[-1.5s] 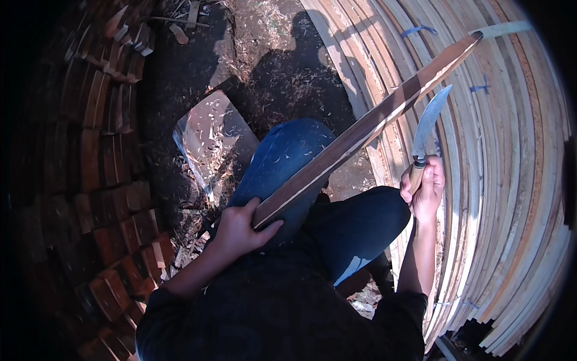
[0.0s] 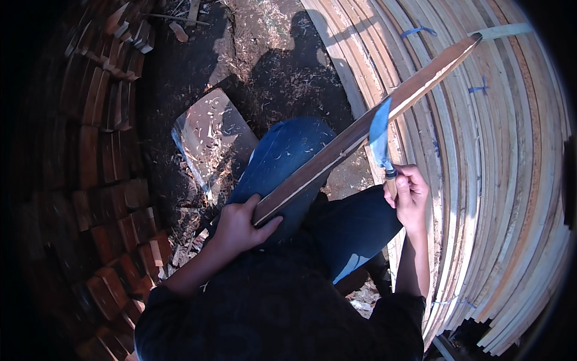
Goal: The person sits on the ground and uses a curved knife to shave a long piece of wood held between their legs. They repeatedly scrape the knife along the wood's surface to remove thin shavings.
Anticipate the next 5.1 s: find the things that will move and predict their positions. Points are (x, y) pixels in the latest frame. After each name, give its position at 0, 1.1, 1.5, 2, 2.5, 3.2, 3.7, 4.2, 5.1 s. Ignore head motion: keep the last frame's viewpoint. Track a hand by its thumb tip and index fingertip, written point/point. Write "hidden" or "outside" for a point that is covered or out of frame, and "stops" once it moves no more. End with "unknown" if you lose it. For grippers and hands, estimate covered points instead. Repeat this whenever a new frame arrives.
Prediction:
long brown wooden strip: (368, 125) (368, 129) (366, 127) (366, 128) (365, 129) (366, 127) (339, 113) (355, 126) (353, 106)
curved knife with wooden handle: (381, 148) (353, 157) (372, 148) (375, 146) (382, 147) (364, 165) (372, 179) (332, 179) (359, 145)
left hand: (279, 221)/(261, 208) (278, 224)/(261, 208) (278, 224)/(261, 208) (278, 225)/(261, 207) (279, 225)/(262, 205) (279, 223)/(260, 210) (251, 238)/(231, 199) (252, 241)/(247, 215) (269, 213)/(253, 202)
right hand: (398, 177)/(390, 170) (380, 176)/(372, 173) (395, 168)/(383, 167) (397, 170)/(383, 167) (400, 171)/(385, 168) (389, 182)/(374, 181) (347, 196)/(356, 192) (329, 210)/(331, 202) (364, 171)/(375, 171)

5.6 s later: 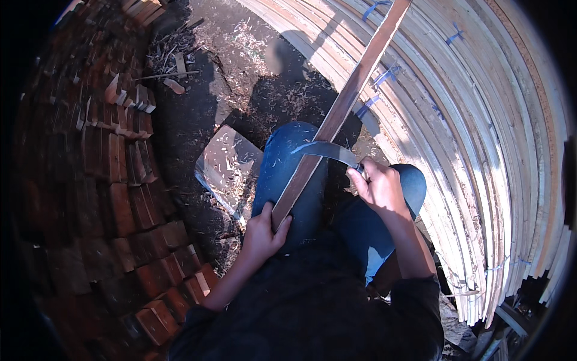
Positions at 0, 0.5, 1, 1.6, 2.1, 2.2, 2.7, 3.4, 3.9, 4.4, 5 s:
long brown wooden strip: (339, 111) (340, 106) (334, 102) (336, 107) (342, 105) (341, 103) (328, 107) (335, 107) (321, 106) (319, 102) (322, 107)
curved knife with wooden handle: (337, 153) (453, 97) (337, 144) (350, 142) (452, 93) (404, 111) (355, 105) (385, 148) (327, 159) (342, 136) (336, 135)
left hand: (289, 219)/(274, 207) (287, 222)/(273, 209) (285, 215)/(271, 211) (284, 220)/(269, 218) (281, 223)/(268, 221) (282, 222)/(268, 220) (282, 219)/(269, 217) (283, 218)/(270, 213) (281, 215)/(268, 208) (278, 215)/(265, 208) (281, 216)/(269, 213)
right hand: (350, 171)/(365, 172) (446, 113)/(445, 130) (349, 160)/(367, 163) (361, 161)/(379, 165) (446, 107)/(446, 125) (408, 132)/(417, 145) (368, 120)/(389, 126) (382, 172)/(387, 187) (340, 175)/(356, 180) (351, 157)/(366, 163) (348, 150)/(368, 150)

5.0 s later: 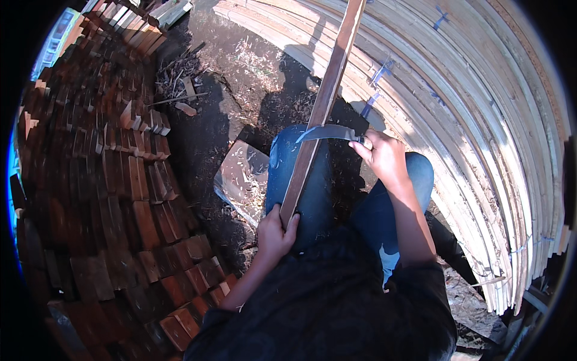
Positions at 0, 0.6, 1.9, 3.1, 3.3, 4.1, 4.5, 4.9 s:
long brown wooden strip: (322, 109) (320, 111) (324, 118) (332, 119) (318, 123) (329, 118) (326, 109) (321, 129)
curved knife with wooden handle: (337, 133) (338, 126) (319, 181) (329, 172) (322, 167) (298, 205) (331, 182) (336, 177)
left hand: (296, 215)/(284, 214) (297, 214)/(283, 212) (297, 216)/(283, 213) (300, 217)/(285, 216) (295, 216)/(283, 216) (300, 217)/(287, 210) (302, 237)/(278, 209) (273, 258)/(267, 237)
right hand: (350, 145)/(370, 144) (353, 137)/(375, 137) (329, 195)/(350, 196) (337, 188)/(356, 189) (334, 176)/(354, 173) (309, 218)/(327, 214) (341, 204)/(352, 194) (347, 202)/(357, 194)

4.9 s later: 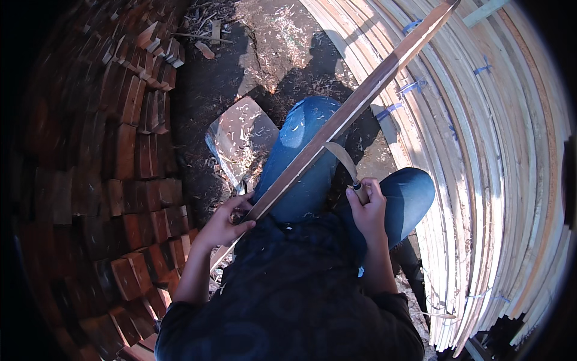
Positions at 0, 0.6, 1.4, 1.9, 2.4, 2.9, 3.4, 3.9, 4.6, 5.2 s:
long brown wooden strip: (348, 112) (353, 101) (372, 91) (368, 94) (371, 91) (371, 92) (377, 91) stops
curved knife with wooden handle: (346, 162) (329, 173) (350, 160) (342, 146) (361, 129) (357, 126) (366, 126) (452, 115) (367, 121) (395, 131)
left hand: (255, 223)/(255, 199) (256, 224)/(246, 215) (285, 204)/(271, 199) (285, 203)/(271, 199) (286, 202)/(271, 198) (287, 203)/(273, 198) stops
right hand: (348, 190)/(360, 186) (339, 199)/(345, 190) (358, 179)/(369, 169) (354, 166)/(367, 154) (370, 151)/(383, 149) (370, 142)/(389, 142) (374, 146)/(390, 148) (446, 132)/(444, 147) (378, 138)/(395, 138) (399, 152)/(409, 160)

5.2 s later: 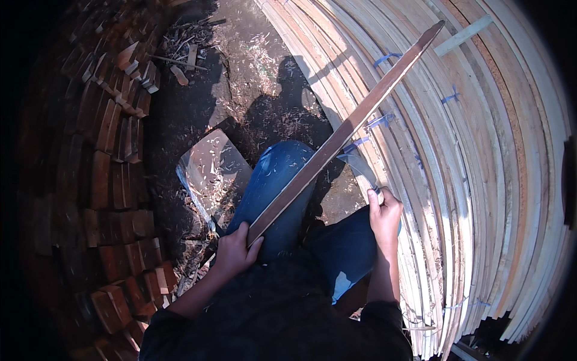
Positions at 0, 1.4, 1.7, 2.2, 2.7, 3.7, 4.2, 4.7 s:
long brown wooden strip: (346, 130) (346, 128) (342, 127) (346, 130) (344, 131) (346, 137) (344, 142) (344, 143)
curved knife with wooden handle: (363, 171) (341, 162) (343, 156) (387, 163) (352, 173) (322, 187) (354, 171) (359, 168)
right hand: (368, 191)/(377, 197) (345, 184)/(352, 192) (355, 173)/(372, 176) (384, 179)/(383, 189) (346, 196)/(346, 189) (340, 207)/(340, 190) (351, 205)/(355, 189) (362, 197)/(364, 179)

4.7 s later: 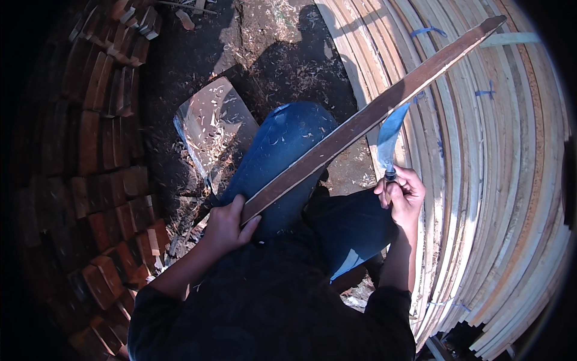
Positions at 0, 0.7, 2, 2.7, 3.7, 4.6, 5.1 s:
curved knife with wooden handle: (387, 152) (346, 167) (330, 178) (392, 151) (385, 159) (328, 184) (317, 184)
right hand: (384, 186)/(390, 165) (362, 191)/(359, 173) (346, 203)/(343, 187) (380, 184)/(371, 173) (365, 196)/(360, 178) (340, 210)/(340, 198) (335, 208)/(334, 192)

